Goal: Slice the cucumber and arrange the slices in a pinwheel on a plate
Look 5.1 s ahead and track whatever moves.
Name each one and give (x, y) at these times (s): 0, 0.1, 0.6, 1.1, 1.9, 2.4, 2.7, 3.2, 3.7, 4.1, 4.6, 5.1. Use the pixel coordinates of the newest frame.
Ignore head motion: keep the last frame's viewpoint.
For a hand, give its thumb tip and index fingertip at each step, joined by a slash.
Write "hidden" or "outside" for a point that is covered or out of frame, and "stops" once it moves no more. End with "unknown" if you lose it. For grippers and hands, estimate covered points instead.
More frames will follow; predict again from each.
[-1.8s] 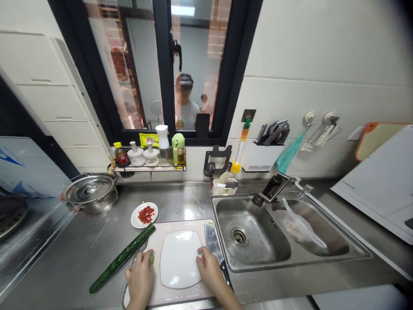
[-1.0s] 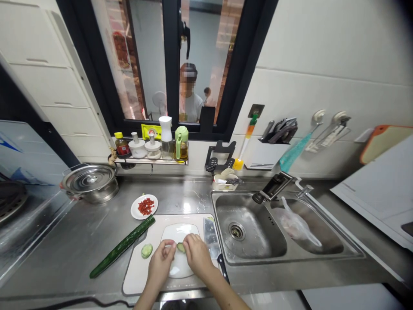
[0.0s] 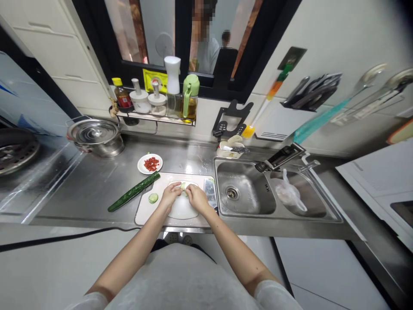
thin cucumber slice: hidden hidden hidden hidden hidden hidden hidden (154, 197) (154, 197) (154, 197) (172, 195) (177, 196)
left hand: (183, 189)/(181, 183) (184, 188)/(182, 184) (184, 185)/(181, 181) (181, 186)/(180, 182) (181, 187)/(182, 181) (179, 186)/(180, 180) (167, 190)/(166, 187) (148, 198)/(147, 195) (152, 197)/(151, 195) (152, 197)/(152, 195) (169, 193)/(167, 188) (172, 189)/(174, 192)
right hand: (187, 190)/(186, 191) (187, 189)/(186, 191) (186, 187)/(185, 188) (186, 186)/(186, 187) (186, 187)/(186, 187) (187, 187)/(187, 186) (193, 189)/(192, 189) (194, 195)/(193, 195) (194, 199)/(192, 198) (193, 200)/(191, 199) (179, 192)/(178, 188) (180, 191)/(180, 194)

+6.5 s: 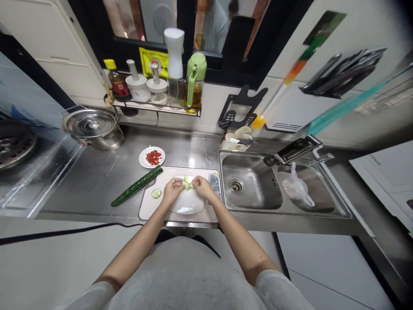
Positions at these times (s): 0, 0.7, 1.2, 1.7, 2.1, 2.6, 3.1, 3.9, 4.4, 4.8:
thin cucumber slice: (156, 194) (156, 194) (156, 194) (156, 194) (156, 194) (156, 194) (157, 194) (157, 194) (159, 193) (166, 189)
left hand: (185, 185)/(182, 181) (181, 185)/(181, 181) (180, 184)/(182, 180) (184, 183)/(183, 181) (184, 182)/(183, 182) (184, 182)/(182, 182) (165, 192)/(163, 193) (156, 194)/(153, 191) (155, 194)/(156, 194) (166, 187)/(162, 186)
right hand: (194, 184)/(193, 184) (192, 179)/(191, 178) (192, 179)/(191, 178) (196, 177)/(196, 177) (196, 181)/(198, 181) (193, 184)/(195, 183) (202, 191)/(203, 194) (204, 202)/(204, 204) (206, 205)/(204, 207) (203, 197)/(203, 199)

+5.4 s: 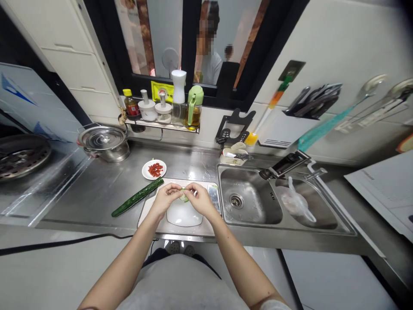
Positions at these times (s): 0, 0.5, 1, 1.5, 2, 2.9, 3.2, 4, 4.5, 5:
thin cucumber slice: (184, 195) (187, 198) (188, 197) (194, 200) (195, 202) stops
left hand: (184, 192)/(180, 189) (187, 195)/(184, 192) (188, 191)/(187, 192) (194, 198)/(191, 195) (195, 204)/(194, 199) (193, 203)/(196, 200) stops
right hand: (186, 191)/(185, 192) (190, 194)/(189, 197) (192, 195)/(191, 197) (197, 203)/(197, 205) (201, 208)/(198, 209) (200, 206)/(200, 206) (200, 206)/(200, 206) (200, 206)/(200, 207) (200, 209)/(200, 209) (199, 210)/(198, 209)

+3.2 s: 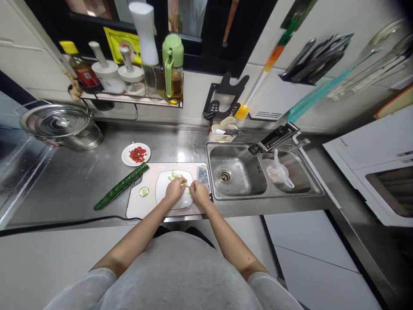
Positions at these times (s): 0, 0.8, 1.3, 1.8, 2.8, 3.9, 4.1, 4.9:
left hand: (183, 185)/(186, 182) (184, 185)/(185, 185) (184, 186)/(186, 185) (185, 186)/(185, 184) (185, 186)/(185, 184) (135, 192)/(136, 190) (140, 193)/(138, 190) (140, 192)/(140, 190)

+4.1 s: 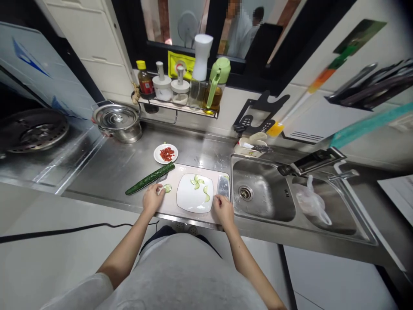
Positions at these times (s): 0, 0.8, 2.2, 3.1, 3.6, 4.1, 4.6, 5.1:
thin cucumber slice: (167, 188) (167, 188) (193, 187) (194, 184) (200, 188) (204, 191) stops
left hand: (163, 189)/(162, 187) (164, 188)/(164, 187) (187, 184)/(186, 187) (194, 185)/(190, 176) (201, 191)/(196, 185) (202, 193)/(201, 190) (200, 196)/(202, 192) (200, 195)/(203, 193)
right hand: (216, 198)/(213, 198) (215, 200)/(213, 200) (196, 186)/(194, 185) (196, 189)/(196, 189) (205, 188)/(205, 190) (208, 192)/(208, 193) (211, 191)/(208, 192) (212, 193)/(210, 194)

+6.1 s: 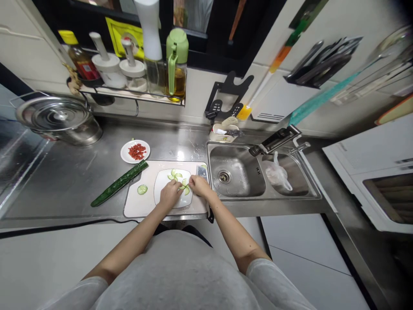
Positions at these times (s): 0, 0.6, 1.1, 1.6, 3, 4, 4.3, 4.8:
left hand: (181, 189)/(182, 187) (182, 189)/(182, 187) (157, 189)/(156, 188) (145, 194)/(144, 192) (141, 191)/(138, 186) (142, 189)/(143, 187) stops
right hand: (190, 184)/(190, 183) (190, 184)/(190, 183) (201, 181)/(199, 182) (194, 187)/(189, 183) (206, 185)/(203, 182) (196, 190)/(193, 187) (194, 190)/(190, 186) (191, 191)/(187, 187)

